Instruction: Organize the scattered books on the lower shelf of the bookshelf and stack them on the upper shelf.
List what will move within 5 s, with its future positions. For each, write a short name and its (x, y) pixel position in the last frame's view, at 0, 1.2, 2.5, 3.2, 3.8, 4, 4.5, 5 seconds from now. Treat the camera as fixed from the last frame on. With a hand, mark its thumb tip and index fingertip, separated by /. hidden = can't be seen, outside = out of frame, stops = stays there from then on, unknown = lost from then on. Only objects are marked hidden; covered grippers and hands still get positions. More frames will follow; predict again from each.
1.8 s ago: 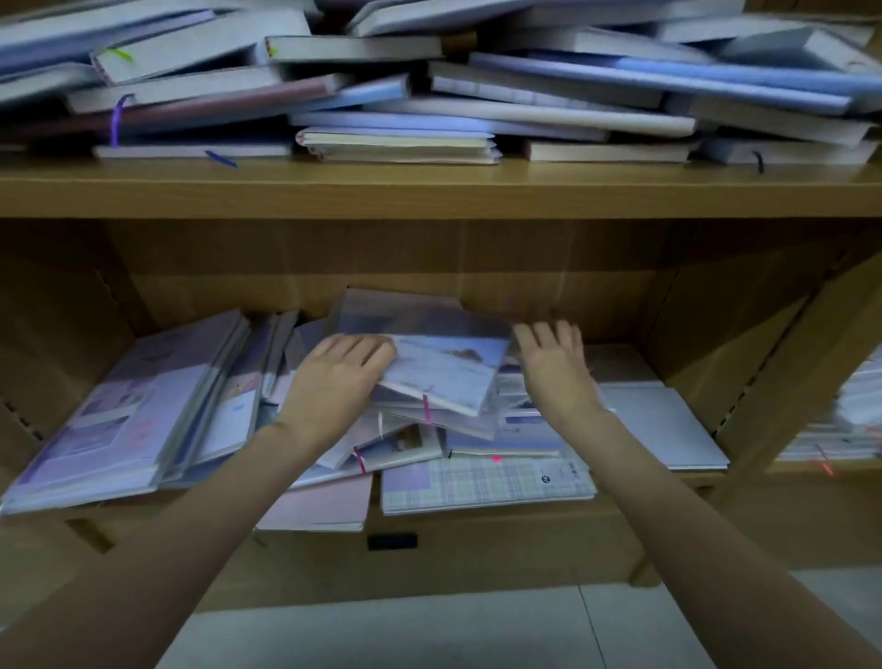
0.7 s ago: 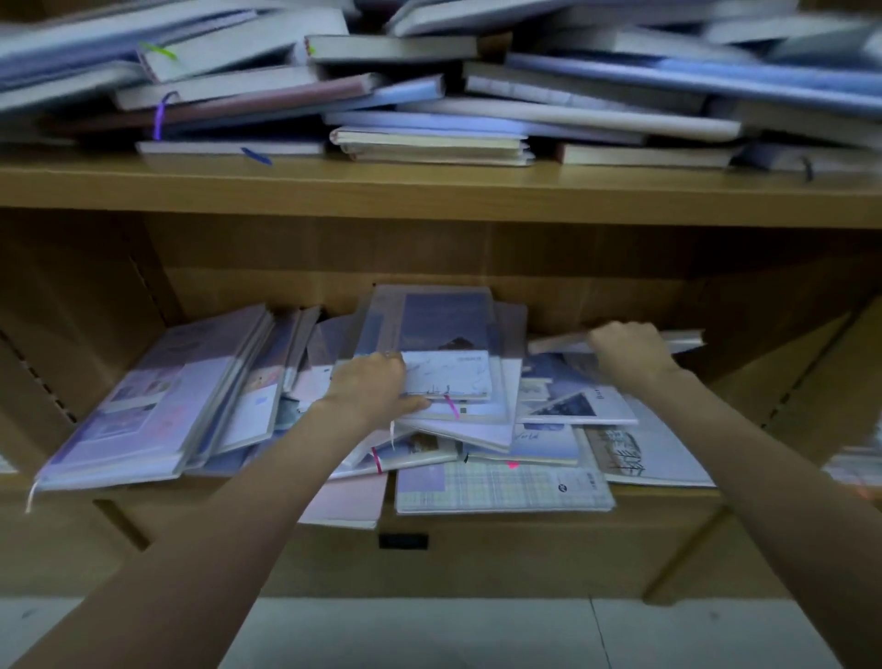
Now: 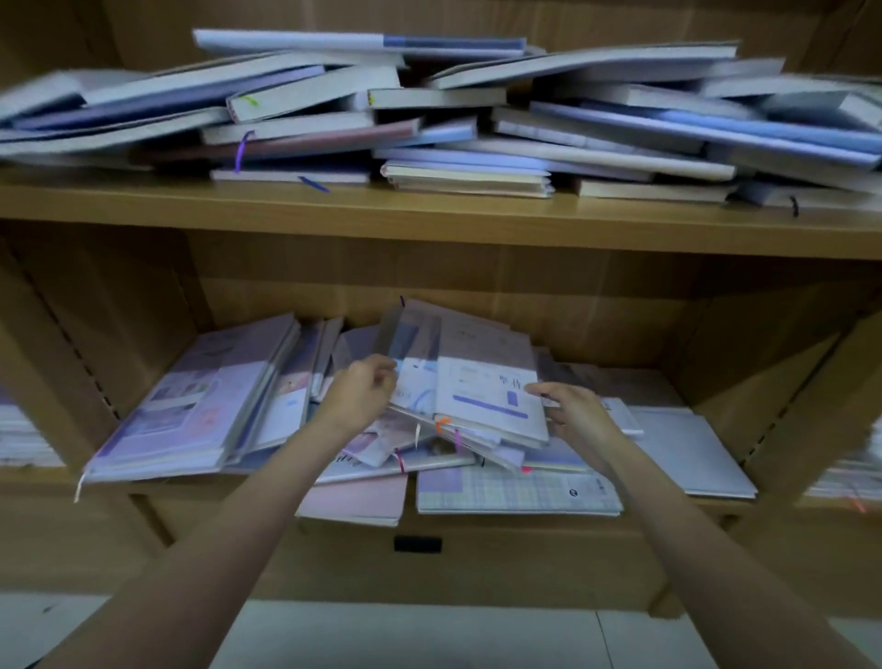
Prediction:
blue snowy mountain notebook with pink ribbon: (418, 366) (432, 468) (15, 70) (27, 64) stops
white notebook with purple stripe: (489, 379) (495, 396) (55, 56) stops
bunch of notebooks with blue cloud cover: (499, 450) (499, 450) (499, 450) (499, 450) (498, 381) (506, 382) (528, 381) (528, 380)
left hand: (389, 373)/(392, 365) (435, 417)/(443, 408) outside (282, 372)/(291, 343) (435, 395)/(427, 376) (444, 393)/(428, 379) (483, 419)/(496, 386) (489, 419)/(497, 382)
right hand: (534, 388)/(523, 390) (542, 403)/(537, 354) outside (480, 341)/(468, 324) (534, 428)/(533, 427) (542, 430)/(539, 427) (637, 474)/(648, 457) (650, 467)/(640, 455)

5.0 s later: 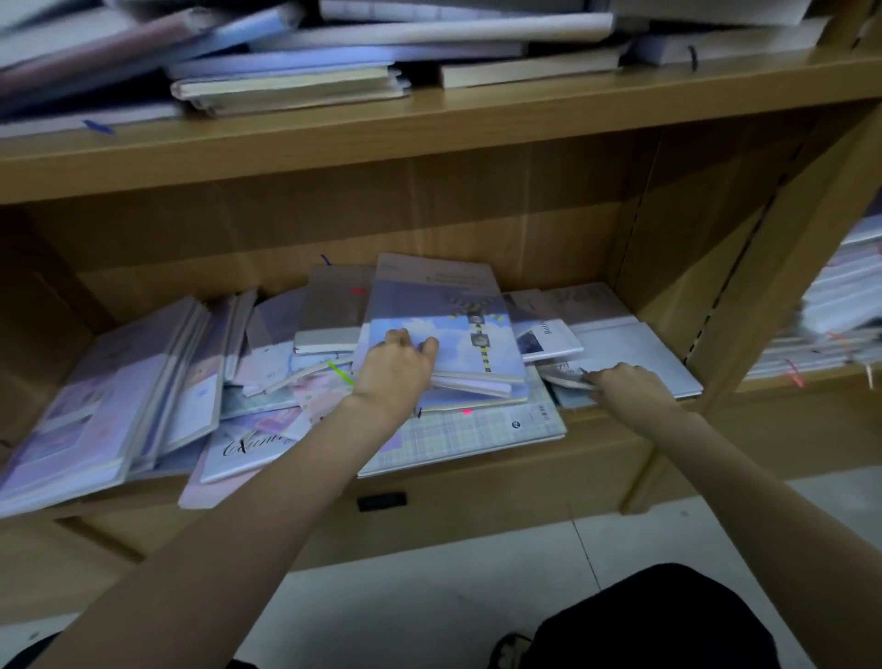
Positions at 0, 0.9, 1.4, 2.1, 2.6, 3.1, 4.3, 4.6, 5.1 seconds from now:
bunch of notebooks with blue cloud cover: (444, 320) (414, 345) (414, 345) (414, 345) (414, 345) (447, 313) (610, 324) (610, 323) (591, 287)
white notebook with sketch and yellow sticker: (579, 375) (326, 265) hidden outside outside hidden hidden hidden hidden
left hand: (416, 368)/(419, 328) (178, 264)/(148, 204) outside outside (332, 372)/(339, 331) (409, 324)/(397, 341) (499, 374)/(511, 346) (513, 363)/(520, 327) (486, 375)/(496, 350)
right hand: (592, 384)/(584, 373) (331, 153)/(316, 124) unknown

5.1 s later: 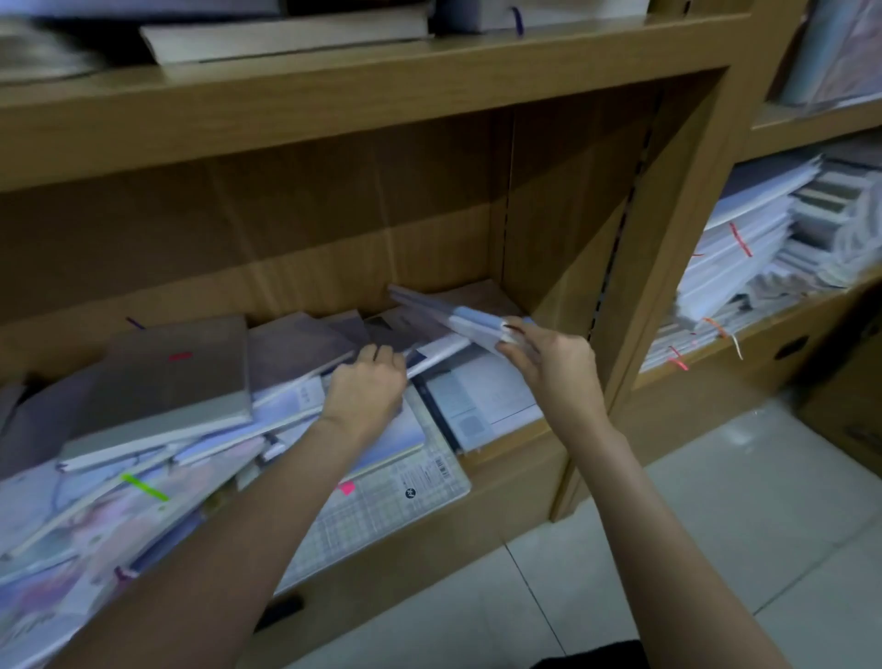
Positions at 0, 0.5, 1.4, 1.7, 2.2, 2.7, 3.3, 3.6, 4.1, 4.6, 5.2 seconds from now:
bunch of notebooks with blue cloud cover: (462, 317) (502, 393) (502, 393) (502, 393) (502, 393) (502, 393) (502, 393) (502, 393) hidden hidden hidden
dark blue butterfly notebook: (420, 352) (322, 317) outside hidden hidden (472, 437) (408, 573) stops
blue winter landscape notebook: hidden hidden hidden hidden hidden (382, 454) (372, 461) (372, 457) (360, 440) (376, 416) (420, 447)
blue notebook with script title and small photo: (386, 439) (386, 439) (386, 439) (386, 439) (386, 439) (386, 439) (386, 439) (386, 439) (386, 439) (386, 439) (337, 486)
left hand: (369, 432)/(373, 400) (307, 313)/(282, 319) (263, 561)/(261, 540) (181, 536)/(199, 501) (443, 412)/(431, 383) (382, 538)/(366, 467) (329, 553)/(313, 507) (336, 594)/(358, 511) (317, 614)/(345, 560) (235, 562)/(256, 549) (262, 517)/(252, 467)
right hand: (499, 338)/(507, 312) (494, 424)/(493, 421) (407, 438)/(420, 420) (423, 350)/(416, 355) (705, 342)/(692, 313) (508, 415)/(509, 394) (392, 541)/(409, 451) (406, 517)/(414, 484) (425, 420)/(429, 430) (400, 277)/(398, 275) (494, 499)/(490, 489)

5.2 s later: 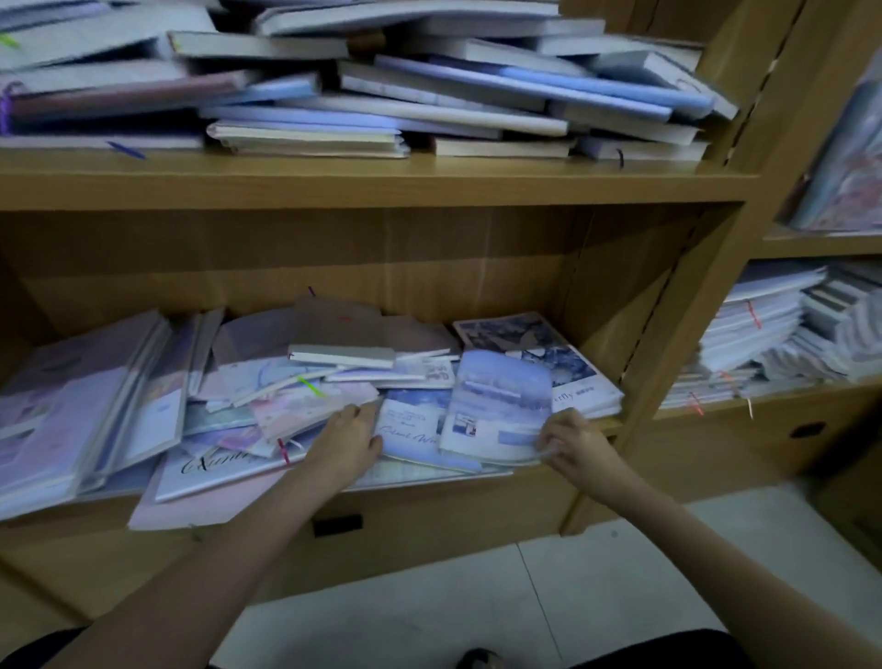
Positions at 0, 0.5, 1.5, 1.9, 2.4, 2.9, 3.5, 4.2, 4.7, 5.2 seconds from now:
blue winter landscape notebook: (496, 406) (503, 400) (373, 274) outside outside outside outside outside outside hidden
blue notebook with script title and small photo: (420, 430) (439, 426) (289, 422) outside outside outside outside outside hidden hidden
large white and navy notebook: hidden hidden outside outside outside outside hidden (150, 548) (443, 398) (544, 328)
left hand: (378, 430)/(372, 398) (414, 425)/(394, 411) (274, 359)/(260, 304) outside outside outside outside (180, 394)/(184, 352) (287, 335)/(315, 355) (397, 289)/(407, 288)
right hand: (540, 454)/(537, 448) (531, 427)/(534, 423) (400, 356)/(412, 318) (76, 65)/outside outside (234, 15)/outside outside (423, 431)/(428, 351) (542, 399)/(552, 356) (630, 357)/(651, 330)

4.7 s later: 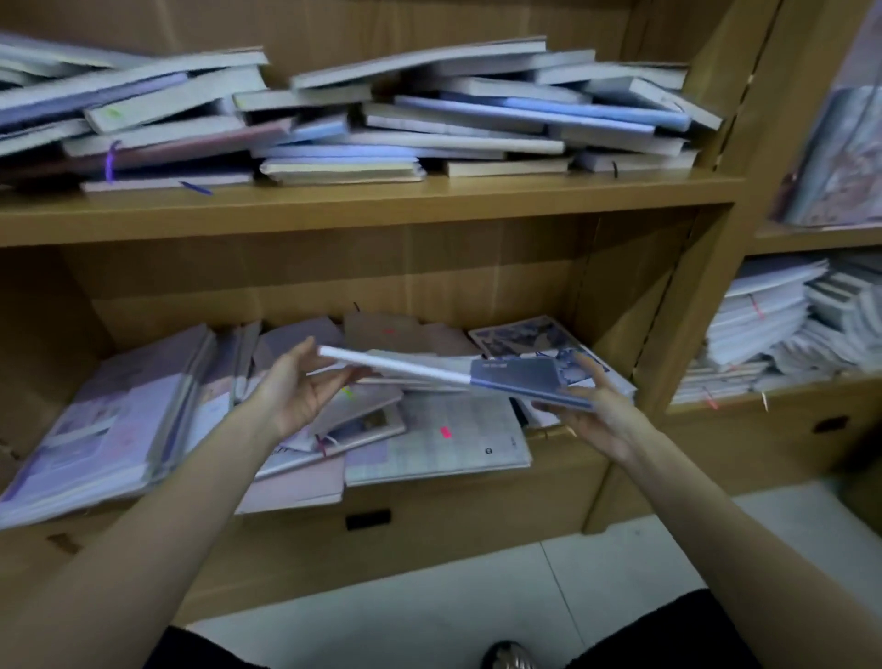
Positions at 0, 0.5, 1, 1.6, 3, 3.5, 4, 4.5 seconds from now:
large white and navy notebook: (462, 375) (538, 329) (549, 357) (613, 369) stops
green plaid notebook: (438, 435) (438, 435) (438, 435) (438, 404) (593, 356) (551, 346) stops
grey notebook with red sticker: (389, 332) (389, 332) (389, 332) (389, 332) (389, 332) (389, 332) (435, 351) (421, 380)
left hand: (324, 339)/(348, 357) (418, 296)/(427, 295) (407, 407)/(415, 386) (366, 495)/(376, 459) (434, 361)/(450, 355) (413, 413)/(433, 390) (318, 432)/(326, 412) (309, 387)/(312, 357)
right hand: (553, 390)/(561, 352) (634, 350)/(654, 324) (569, 400)/(578, 390) (480, 381)/(481, 386) (626, 374)/(632, 365) (567, 380)/(576, 383) (450, 389)/(447, 360) (429, 425)/(442, 392)

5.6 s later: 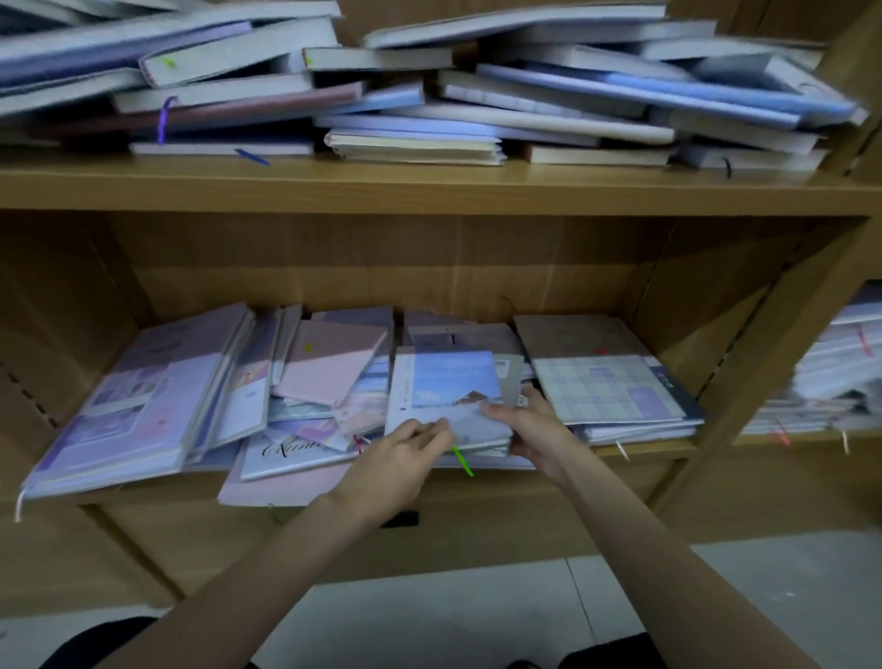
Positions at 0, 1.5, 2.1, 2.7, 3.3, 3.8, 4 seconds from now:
grey notebook with red sticker: (507, 393) (599, 443) (548, 442) (586, 376) (279, 375) outside outside
blue snowy mountain notebook with green ribbon: (448, 397) (584, 399) (548, 400) (559, 391) (313, 363) outside outside
purple-blue sky notebook with pink ribbon: (475, 338) (499, 354) (528, 342) (521, 391) (147, 459) outside outside
left hand: (410, 488)/(441, 446) (443, 370)/(432, 362) (522, 372)/(505, 366) (477, 434)/(472, 414) (330, 512)/(293, 416) outside outside
right hand: (480, 406)/(494, 390) (620, 415)/(629, 416) (579, 409)/(573, 410) (533, 400)/(565, 380) (344, 454)/(316, 310) outside outside

